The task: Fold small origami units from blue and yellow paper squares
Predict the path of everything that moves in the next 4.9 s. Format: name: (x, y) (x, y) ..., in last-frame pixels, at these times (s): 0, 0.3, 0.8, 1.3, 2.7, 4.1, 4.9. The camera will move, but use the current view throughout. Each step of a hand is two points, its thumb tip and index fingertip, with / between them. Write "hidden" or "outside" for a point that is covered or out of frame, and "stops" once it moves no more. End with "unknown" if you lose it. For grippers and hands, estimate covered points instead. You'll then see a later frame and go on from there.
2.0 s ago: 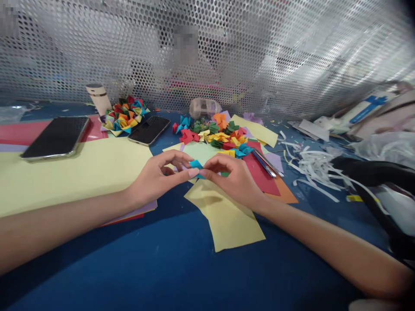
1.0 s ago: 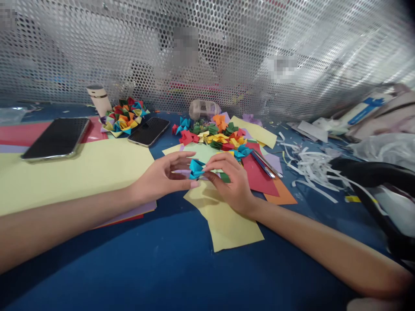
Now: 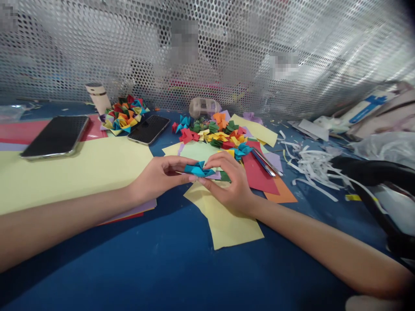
blue origami unit: (198, 170) (196, 168) (194, 173) (195, 174) (197, 170) (196, 172) (190, 203)
left hand: (198, 178)/(197, 164) (194, 176)/(199, 162) (198, 183)/(200, 161) (196, 182)/(199, 163) (197, 177)/(195, 167) (196, 177)/(195, 165) (187, 200)/(203, 180)
right hand: (200, 178)/(205, 172) (199, 176)/(203, 172) (200, 177)/(200, 178) (197, 178)/(198, 180) (198, 174)/(196, 169) (202, 174)/(197, 166) (197, 221)/(191, 226)

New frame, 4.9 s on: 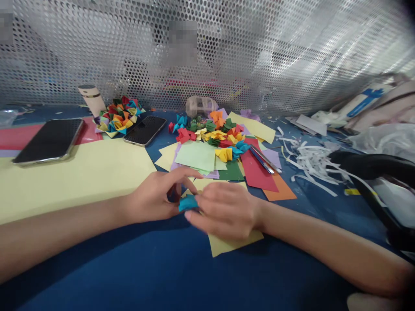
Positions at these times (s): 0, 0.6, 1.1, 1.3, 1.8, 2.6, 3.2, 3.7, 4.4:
blue origami unit: (188, 204) (187, 207) (195, 161) (195, 162) (193, 167) (192, 170) stops
left hand: (185, 201)/(200, 180) (181, 199)/(204, 188) (193, 166)/(187, 155) (194, 165)/(188, 160) (195, 168)/(188, 164) (194, 172)/(185, 168) (193, 173)/(187, 171) (197, 178)/(185, 174) (195, 178)/(186, 167)
right hand: (195, 222)/(189, 227) (192, 224)/(189, 227) (197, 169)/(201, 150) (195, 173)/(197, 154) (196, 167)/(196, 166) (193, 179)/(197, 171) (195, 174)/(196, 175) (194, 174)/(196, 177) (194, 180)/(203, 185)

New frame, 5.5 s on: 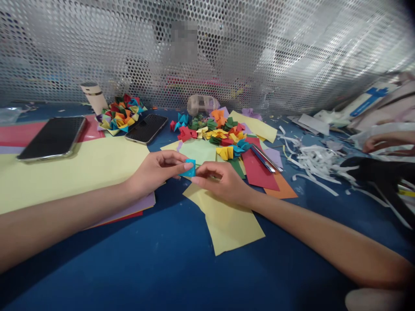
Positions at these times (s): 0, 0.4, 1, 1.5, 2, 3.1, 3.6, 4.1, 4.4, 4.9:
blue origami unit: (189, 168) (195, 158) (193, 165) (194, 171) (193, 167) (219, 139) stops
yellow paper square: (230, 221) (230, 221) (230, 221) (230, 221) (230, 221) (230, 221) (230, 221) (205, 180) (197, 181) (191, 161)
left hand: (197, 166)/(190, 165) (192, 154)/(192, 158) (196, 171)/(191, 161) (195, 173)/(189, 160) (197, 177)/(192, 160) (195, 172)/(189, 161) (193, 172)/(189, 161) (188, 156)/(195, 163) (196, 170)/(197, 162) (183, 156)/(183, 148)
right hand: (192, 181)/(196, 182) (202, 166)/(204, 168) (204, 167)/(203, 161) (200, 169)/(199, 155) (198, 172)/(201, 168) (230, 135)/(232, 125) (230, 180)/(231, 164) (207, 171)/(219, 158) (196, 169)/(201, 161) (218, 170)/(208, 139)

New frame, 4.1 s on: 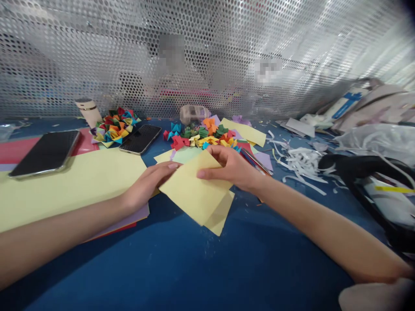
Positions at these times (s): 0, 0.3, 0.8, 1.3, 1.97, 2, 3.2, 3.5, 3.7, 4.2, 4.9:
yellow paper square: (196, 187) (189, 188) (183, 169) (186, 176) (186, 173) (186, 173) (187, 173) (188, 173) (189, 169) (188, 167) (191, 164)
left hand: (179, 165)/(187, 170) (188, 178)/(189, 169) (175, 164)/(175, 156) (183, 169)/(181, 161) (189, 184)/(185, 168) (189, 183)/(185, 168) (187, 182)/(191, 171) (188, 186)/(190, 181) (186, 184)/(188, 177) (186, 182)/(187, 174) (188, 182)/(174, 179)
right hand: (197, 178)/(208, 165) (188, 177)/(193, 168) (209, 176)/(199, 147) (204, 176)/(203, 176) (195, 167)/(200, 163) (195, 166)/(201, 162) (196, 168)/(205, 160) (195, 170)/(205, 159) (191, 176)/(201, 157) (201, 158)/(196, 153) (192, 174)/(201, 159)

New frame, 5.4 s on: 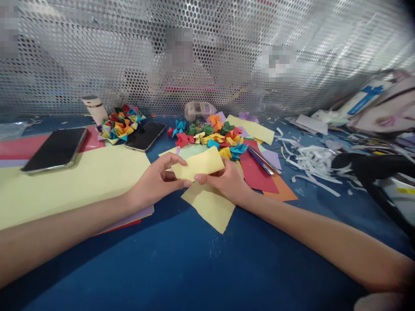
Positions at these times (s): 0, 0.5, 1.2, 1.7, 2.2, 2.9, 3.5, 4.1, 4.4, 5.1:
yellow paper square: (198, 164) (198, 161) (199, 173) (190, 166) (190, 166) (195, 188) (196, 186) stops
left hand: (193, 182)/(184, 168) (194, 179)/(188, 164) (194, 177)/(192, 180) (189, 169)/(186, 163) (191, 182)/(192, 170) (194, 182)/(193, 175) (195, 180)/(193, 178) (195, 176)/(192, 179) stops
right hand: (194, 179)/(200, 164) (200, 165)/(204, 160) (199, 171)/(202, 167) (206, 173)/(197, 155) (201, 166)/(200, 169) (199, 181)/(206, 182) (193, 179)/(198, 169) (193, 178)/(199, 172) (193, 179)/(197, 173) (201, 170)/(204, 167)

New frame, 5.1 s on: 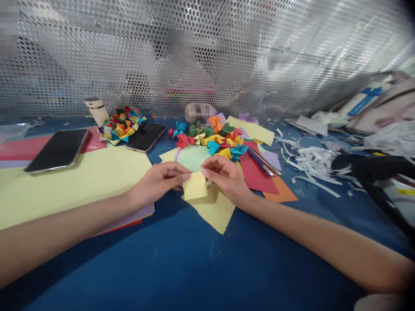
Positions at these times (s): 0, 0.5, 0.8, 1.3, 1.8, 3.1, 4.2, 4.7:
yellow paper square: (195, 186) (197, 185) (195, 175) (195, 177) (194, 183) (191, 178) (186, 167) (188, 230)
left hand: (194, 176)/(191, 178) (196, 178)/(192, 178) (191, 171)/(187, 172) (192, 172)/(181, 183) (197, 177)/(174, 183) (193, 173)/(192, 165) (188, 162)/(175, 164) (167, 222)/(188, 211)
right hand: (201, 171)/(204, 168) (201, 169)/(208, 164) (199, 167)/(199, 162) (198, 169)/(199, 163) (188, 196)/(188, 168) (200, 166)/(203, 156) (203, 185)/(197, 194) (209, 267)/(206, 272)

